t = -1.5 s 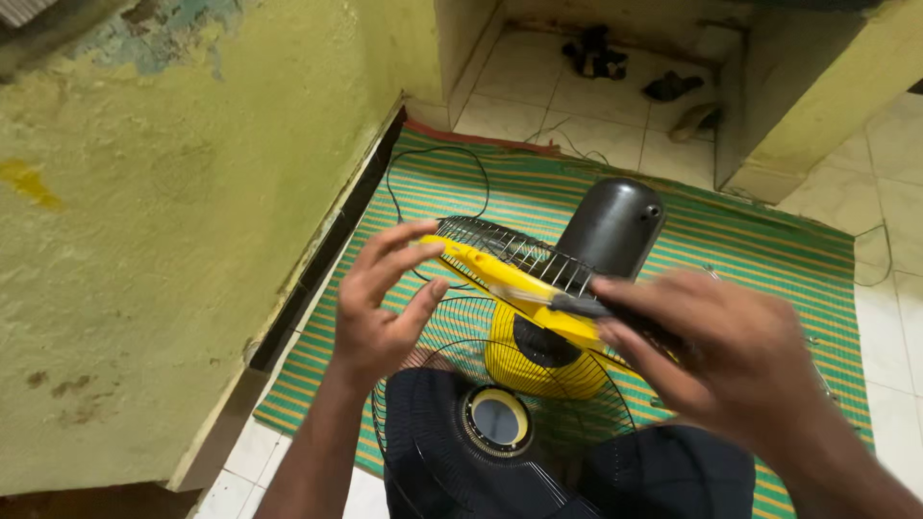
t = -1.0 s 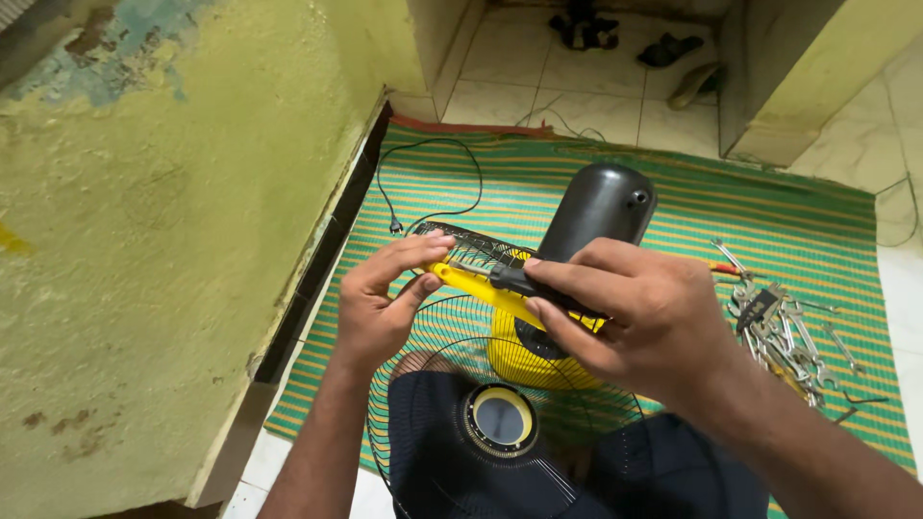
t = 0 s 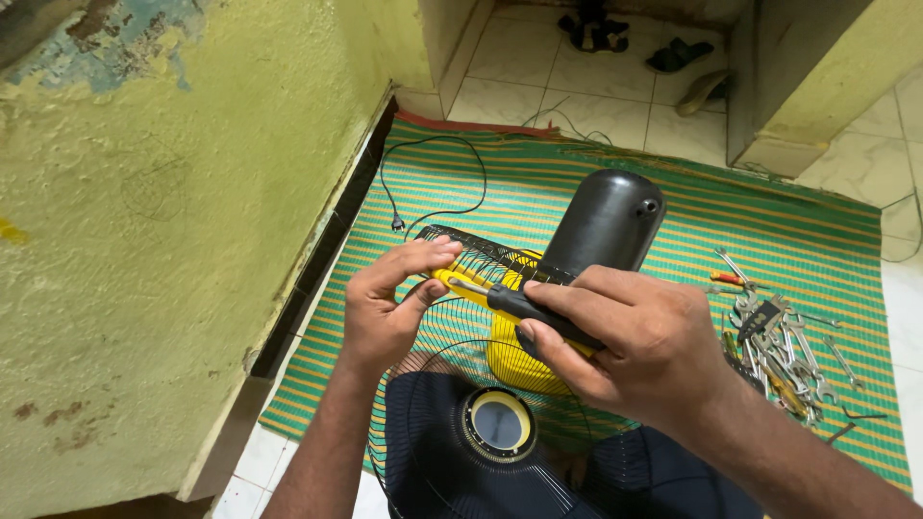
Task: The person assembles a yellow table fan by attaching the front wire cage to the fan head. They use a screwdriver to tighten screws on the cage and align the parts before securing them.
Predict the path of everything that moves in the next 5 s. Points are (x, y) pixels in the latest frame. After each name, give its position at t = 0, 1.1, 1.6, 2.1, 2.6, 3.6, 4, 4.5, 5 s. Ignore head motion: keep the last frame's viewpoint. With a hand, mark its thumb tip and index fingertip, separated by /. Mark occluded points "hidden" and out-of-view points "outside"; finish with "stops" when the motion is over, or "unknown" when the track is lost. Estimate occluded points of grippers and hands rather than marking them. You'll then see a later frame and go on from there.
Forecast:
black-handled screwdriver: (526, 307) (506, 316) (504, 324) (502, 346) outside outside outside outside outside
black front wire fan cage: (499, 422) (499, 422) (499, 422) (499, 422) (499, 422) (499, 460) (511, 416) (514, 404) (519, 404)
left hand: (450, 287)/(450, 258) (452, 292)/(456, 271) (455, 293)/(458, 272) (457, 291)/(460, 267) (344, 373)/(334, 327) (364, 378)/(397, 322) (385, 334)/(408, 290) (388, 321)/(410, 287) (393, 310)/(413, 284)
right hand: (528, 333)/(532, 295) (522, 364)/(503, 316) (514, 377)/(499, 307) (539, 381)/(521, 364) outside outside outside outside/(672, 505) outside/(680, 501)

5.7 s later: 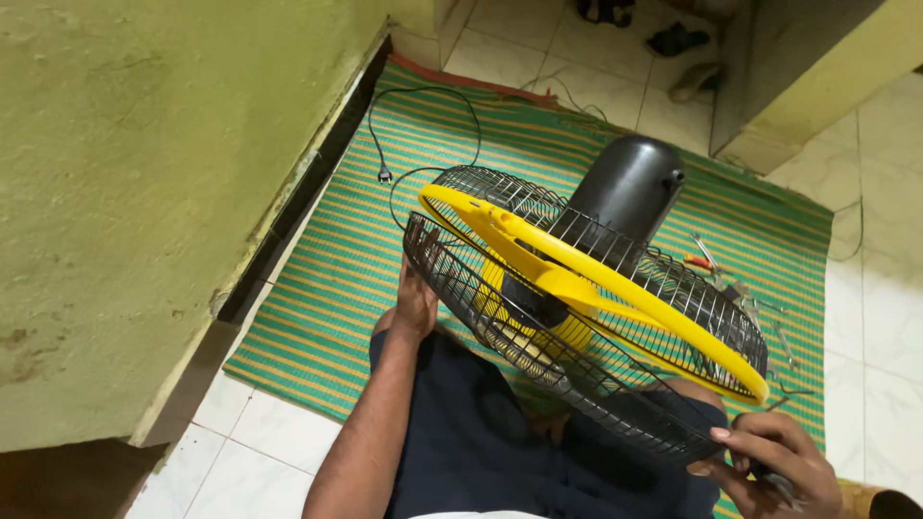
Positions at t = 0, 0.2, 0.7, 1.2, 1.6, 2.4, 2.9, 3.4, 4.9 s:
black-handled screwdriver: (772, 480) (773, 473) (765, 470) (770, 473) (772, 472) (774, 464) (774, 457) (773, 453) (773, 430)
black front wire fan cage: (545, 353) (545, 347) (546, 337) (545, 322) (549, 321) (548, 319) (551, 316) (560, 315) (574, 312)
left hand: (414, 256)/(425, 233) (411, 254)/(424, 230) (410, 247)/(423, 219) (410, 245)/(421, 220) (411, 241)/(424, 218) (413, 238)/(416, 218) (419, 232)/(409, 193) (430, 208)/(419, 176) (481, 303)/(442, 184)
right hand: (699, 471)/(718, 429) (702, 459)/(724, 422) (700, 453)/(720, 422) (699, 452)/(726, 413) (702, 443)/(735, 413) (700, 438)/(744, 411) (702, 432)/(742, 407) (705, 428)/(743, 400) (712, 407)/(737, 373)

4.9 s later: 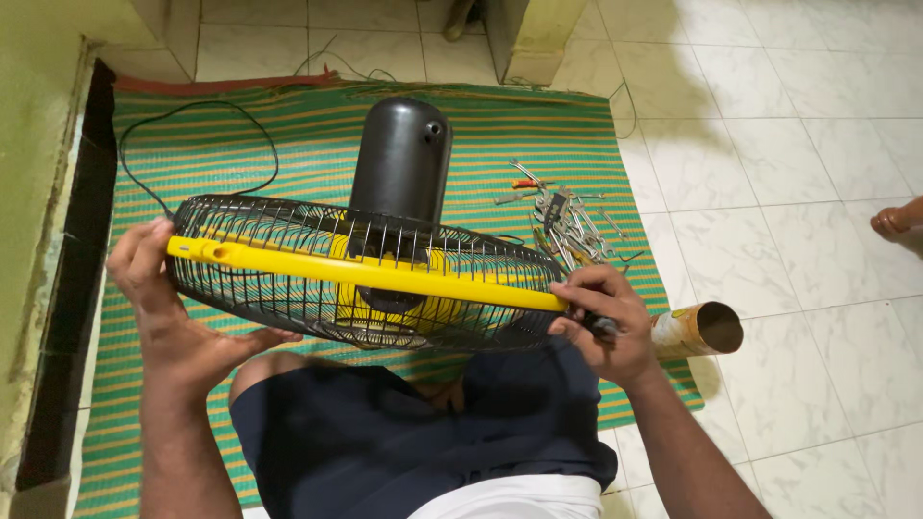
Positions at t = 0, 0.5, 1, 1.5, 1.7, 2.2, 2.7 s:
black-handled screwdriver: (600, 324) (615, 310) (501, 264) (329, 256) (313, 257) (297, 263) (297, 267)
black front wire fan cage: (372, 311) (375, 308) (386, 325) (353, 318) (344, 315) (332, 314) (323, 315)
left hand: (298, 333)/(163, 231) (306, 335)/(169, 229) (310, 345)/(169, 242) stops
right hand: (551, 326)/(557, 288) (573, 314)/(574, 282) (523, 297)/(496, 245) (347, 274)/(327, 250) (341, 278)/(318, 249) (323, 295)/(302, 267) (331, 316)/(306, 247)

